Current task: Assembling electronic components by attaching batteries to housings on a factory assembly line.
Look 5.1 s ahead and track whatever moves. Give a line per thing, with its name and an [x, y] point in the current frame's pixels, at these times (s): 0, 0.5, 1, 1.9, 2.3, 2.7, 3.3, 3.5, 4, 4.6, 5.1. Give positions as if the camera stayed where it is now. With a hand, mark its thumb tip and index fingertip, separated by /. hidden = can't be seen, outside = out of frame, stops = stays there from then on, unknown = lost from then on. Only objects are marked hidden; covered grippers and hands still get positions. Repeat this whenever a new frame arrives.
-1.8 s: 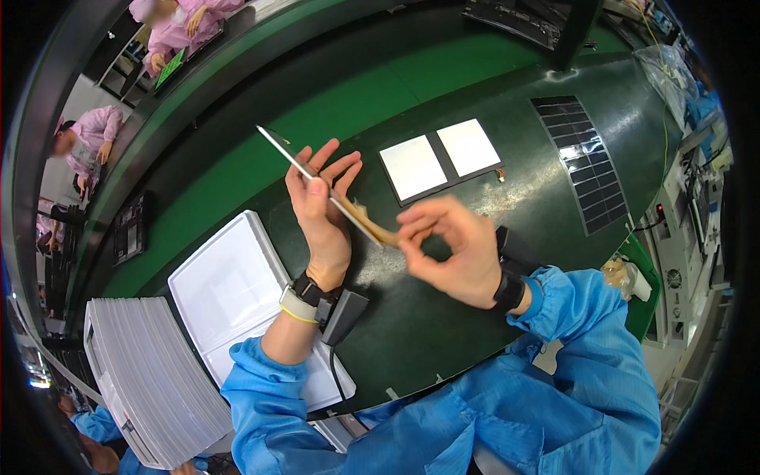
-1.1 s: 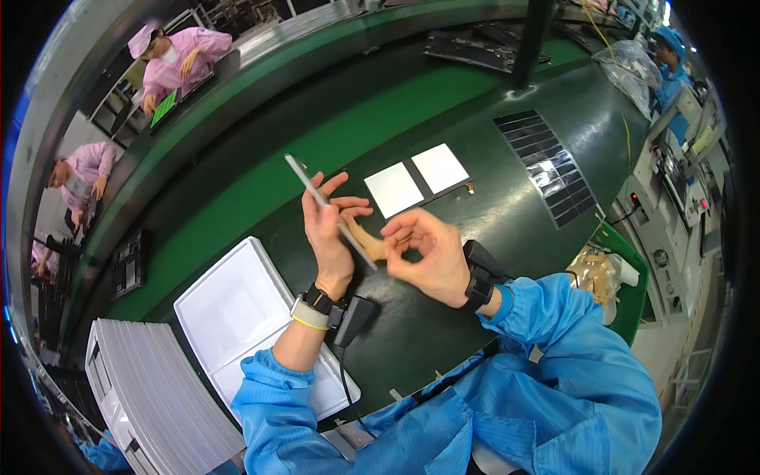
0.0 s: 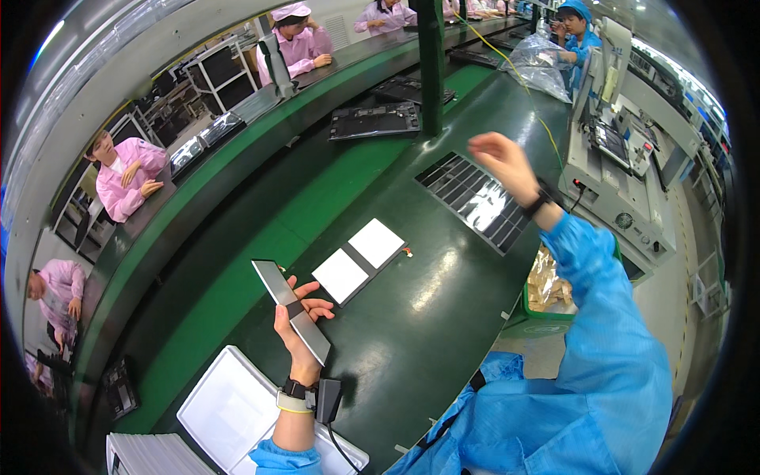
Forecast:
flat black battery with white label: [293, 310] [309, 313] [312, 310] [318, 286] [312, 286] [313, 211] [260, 194] [253, 218] [248, 247] [245, 256] [241, 261]
open black device housing: [375, 121] [375, 120] [353, 122] [256, 225] [256, 225] [257, 225] [265, 226] [264, 229] [252, 242] [249, 248] [237, 251]
left hand: [274, 303]/[295, 276] [295, 304]/[307, 277] [300, 300]/[307, 279] [342, 300]/[279, 268] [293, 280]/[268, 266] [263, 231]/[255, 233] [260, 246]/[260, 250] [248, 238]/[249, 242] [238, 300]/[201, 242] [240, 295]/[212, 247] [235, 300]/[211, 258]
right hand: [478, 155]/[473, 142] [404, 119]/[411, 115] [380, 109]/[385, 112] [285, 238]/[282, 238] [298, 238]/[295, 232] [318, 169]/[316, 165] [278, 162]/[278, 159] [268, 180]/[268, 176] [261, 203]/[263, 202] [257, 217]/[261, 214] [274, 264]/[257, 221]

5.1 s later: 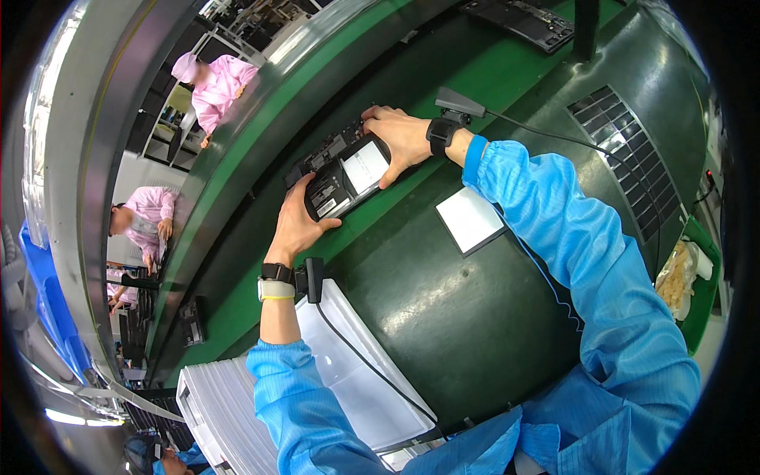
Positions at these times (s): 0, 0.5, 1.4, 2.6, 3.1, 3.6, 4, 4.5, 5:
flat black battery with white label: [347, 178] [343, 187] [339, 213] stops
flat black battery with white label: [483, 215] [483, 215] [483, 215] [503, 199] [498, 184] [500, 186] [500, 183] [502, 181] [530, 169]
open black device housing: [342, 170] [338, 173] [342, 201] stops
open black device housing: [520, 21] [520, 21] [520, 21] [520, 21] [520, 21] [519, 42] [515, 31] [470, 64] [442, 107]
left hand: [336, 223]/[311, 174] [343, 218]/[315, 181] [337, 214]/[293, 176] [452, 238]/[460, 184] [414, 141]/[400, 112] [499, 87]/[444, 43] [468, 47]/[467, 49] [415, 96]/[420, 99] [424, 119]/[437, 130]
right hand: [387, 185]/[368, 132] [370, 194]/[352, 161] outside/[350, 14] [540, 191]/[518, 175] [515, 178]/[509, 140] [516, 182]/[521, 160] [514, 179]/[517, 153] [521, 162]/[520, 149] [556, 135]/[553, 125]

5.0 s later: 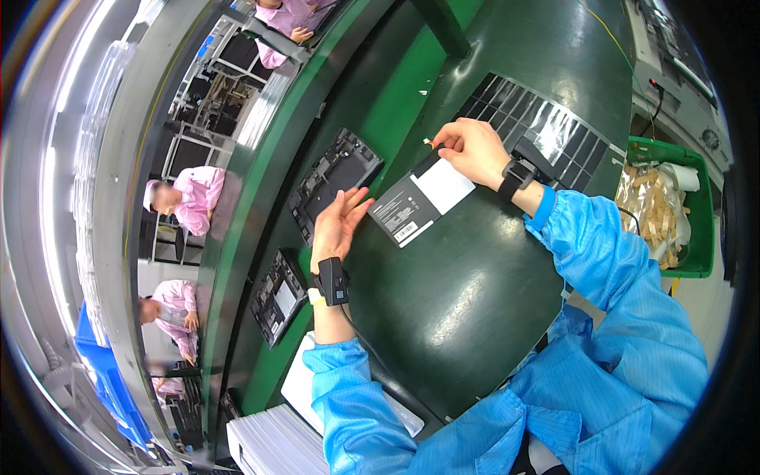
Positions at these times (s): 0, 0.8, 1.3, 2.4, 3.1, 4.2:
flat black battery with white label: [423, 198] [333, 151] [324, 209] [329, 220] [327, 228] [306, 245]
open black device housing: [334, 183] [328, 200] [322, 210] [322, 214] [320, 218] [300, 242]
left hand: [338, 188]/[357, 189] [313, 211]/[313, 209] [329, 249]/[281, 219] [336, 253]/[306, 222] [338, 247]/[301, 229] outside/[235, 471]
right hand: [445, 153]/[440, 145] [362, 94]/[360, 89] [330, 160]/[328, 158] [360, 218]/[333, 176] [351, 227]/[336, 197] [343, 214]/[363, 208]

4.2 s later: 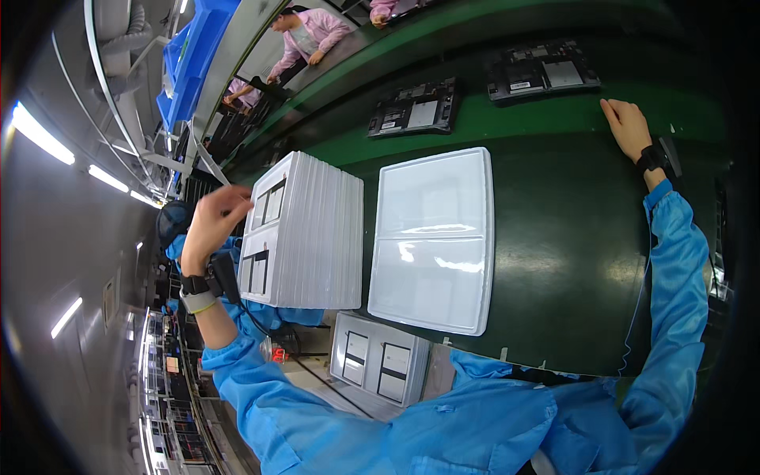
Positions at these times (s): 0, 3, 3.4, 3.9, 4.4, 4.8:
flat black battery with white label: [268, 204] [268, 204] [268, 204] [399, 194] [565, 126] [597, 125]
brown adhesive backing paper: hidden hidden hidden hidden [554, 168] [593, 160]
white plastic tray: [266, 232] [407, 213] stops
left hand: [252, 211]/[250, 197] [258, 426]/[259, 428] [384, 272]/[382, 251] [398, 207]/[378, 173] [554, 123]/[549, 105] [579, 115]/[575, 114]

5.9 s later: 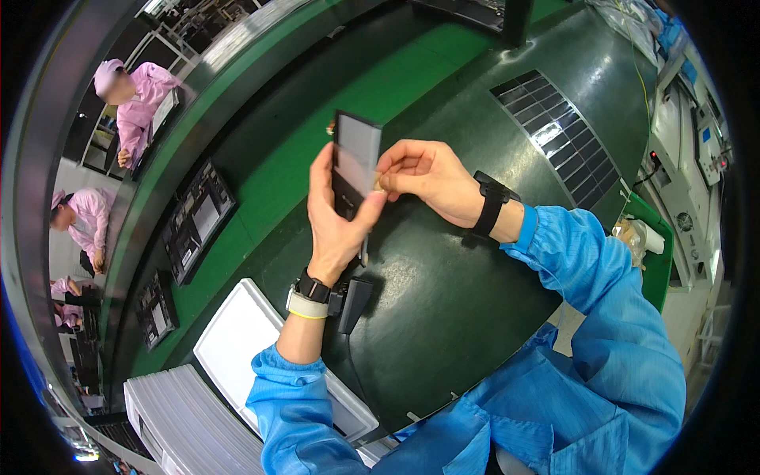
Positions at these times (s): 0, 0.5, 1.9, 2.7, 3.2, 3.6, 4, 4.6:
flat black battery with white label: [355, 180] [345, 173] [321, 166] [336, 170] [343, 166] [355, 160] [353, 163] [337, 94]
open black device housing: [461, 11] [461, 11] [461, 11] [445, 14] [428, 28] [431, 20] [332, 83] [328, 79]
brown adhesive backing paper: [379, 183] hidden [663, 159] hidden hidden hidden hidden hidden
left hand: [382, 194]/[332, 144] [381, 172]/[315, 142] [298, 146]/[337, 134] [309, 151]/[341, 138] [321, 148]/[351, 137] [326, 144]/[352, 136] [339, 143]/[343, 127] [352, 115]/[302, 63]
right hand: [386, 182]/[377, 172] [389, 198]/[383, 187] [673, 178]/[673, 173] [472, 30]/[481, 36] [487, 27]/[491, 31] [466, 28]/[468, 30] [377, 49]/[386, 39] [351, 48]/[345, 44]

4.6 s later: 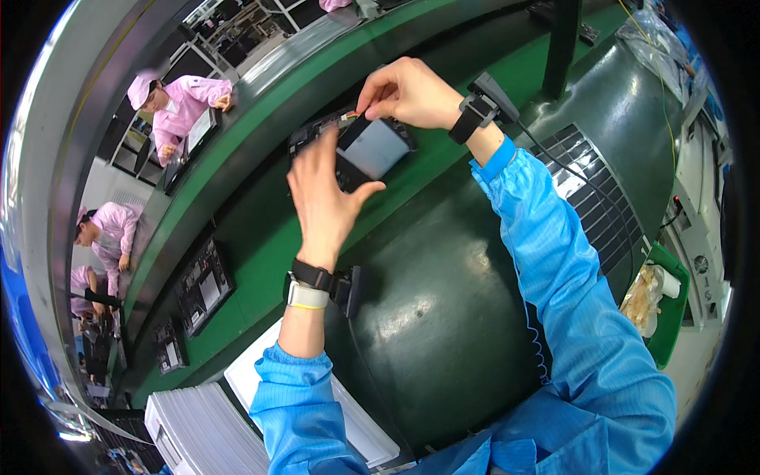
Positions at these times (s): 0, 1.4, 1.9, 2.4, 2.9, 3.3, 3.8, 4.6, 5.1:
flat black battery with white label: [360, 158] [339, 158] [329, 172] [323, 176] [323, 182] [316, 186] [309, 193] [302, 201] [294, 206]
open black device housing: [350, 145] [342, 162] [332, 168] [319, 169] [317, 175] [310, 179] [304, 183] [295, 193] [289, 198]
left hand: [376, 183]/[322, 127] [321, 213]/[274, 184] [317, 217]/[289, 159] [314, 222]/[288, 165] [311, 224]/[290, 173] [304, 229]/[288, 180] [297, 235]/[283, 189] unknown
right hand: [375, 110]/[368, 104] [368, 111]/[363, 107] [353, 130]/[354, 126] [353, 179]/[350, 134] [359, 196]/[342, 140] [350, 200]/[336, 147] [341, 209]/[326, 154] [320, 221]/[312, 174] [310, 224]/[300, 185]

